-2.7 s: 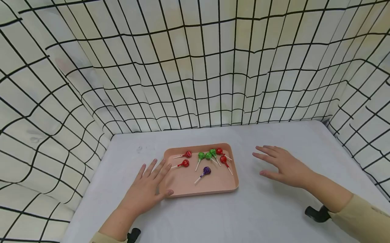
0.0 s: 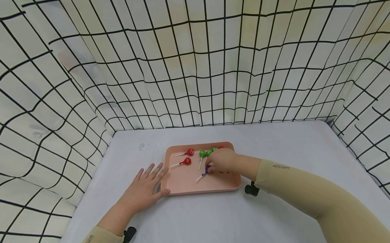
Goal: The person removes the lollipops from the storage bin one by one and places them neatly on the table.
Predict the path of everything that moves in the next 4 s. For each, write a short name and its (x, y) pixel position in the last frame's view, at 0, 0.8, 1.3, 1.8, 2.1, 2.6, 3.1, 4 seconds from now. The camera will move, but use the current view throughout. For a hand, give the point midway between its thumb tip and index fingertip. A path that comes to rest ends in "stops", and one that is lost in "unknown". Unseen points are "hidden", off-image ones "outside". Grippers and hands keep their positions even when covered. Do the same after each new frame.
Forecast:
purple lollipop: (207, 170) (209, 172) (210, 172) (209, 172) (210, 167) (217, 159) (241, 150) (249, 159)
right hand: (199, 170) (198, 173) (199, 175) (200, 173) (200, 168) (207, 159) (231, 150) (239, 158)

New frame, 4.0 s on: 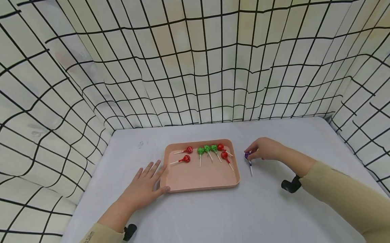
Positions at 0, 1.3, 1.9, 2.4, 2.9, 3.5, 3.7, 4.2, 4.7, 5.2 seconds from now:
right hand: (238, 156) (237, 152) (234, 149) (222, 148) (217, 152) (215, 156) (215, 157) (216, 159) (213, 162) (213, 162)

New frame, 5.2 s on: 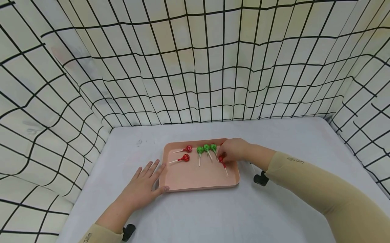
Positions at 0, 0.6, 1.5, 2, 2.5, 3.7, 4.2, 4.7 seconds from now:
red lollipop: (222, 161) (222, 152) (248, 146) (258, 149) (256, 154) (255, 157) stops
right hand: (213, 162) (213, 152) (238, 146) (248, 149) (246, 152) (243, 149) (235, 146) (221, 145)

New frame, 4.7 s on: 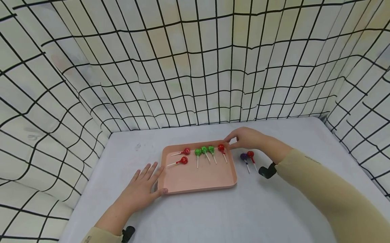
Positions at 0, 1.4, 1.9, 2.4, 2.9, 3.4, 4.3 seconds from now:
red lollipop: (222, 148) (222, 150) (222, 152) (222, 152) (221, 152) (221, 152) (233, 143)
right hand: (218, 146) (213, 154) (213, 151) (212, 152) (212, 153) (213, 152) (225, 144)

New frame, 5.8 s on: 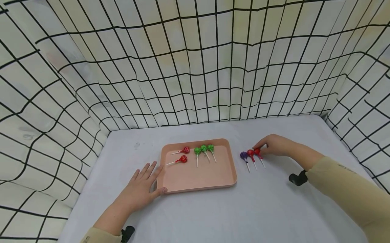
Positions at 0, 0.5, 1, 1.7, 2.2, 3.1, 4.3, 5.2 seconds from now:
right hand: (248, 152) (248, 149) (244, 146) (223, 143) (209, 144) (202, 148) (205, 151) (203, 155)

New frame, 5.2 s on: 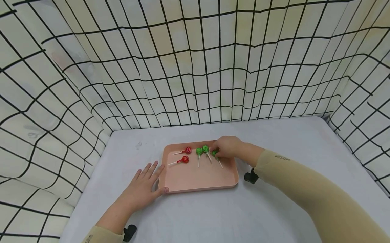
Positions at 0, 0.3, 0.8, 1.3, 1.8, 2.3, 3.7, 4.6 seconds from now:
green lollipop: (216, 155) (216, 155) (217, 150) (226, 146) (250, 145) (268, 147) (266, 153) (266, 153)
right hand: (205, 155) (206, 156) (207, 150) (217, 146) (240, 145) (256, 146) (255, 148) (234, 143)

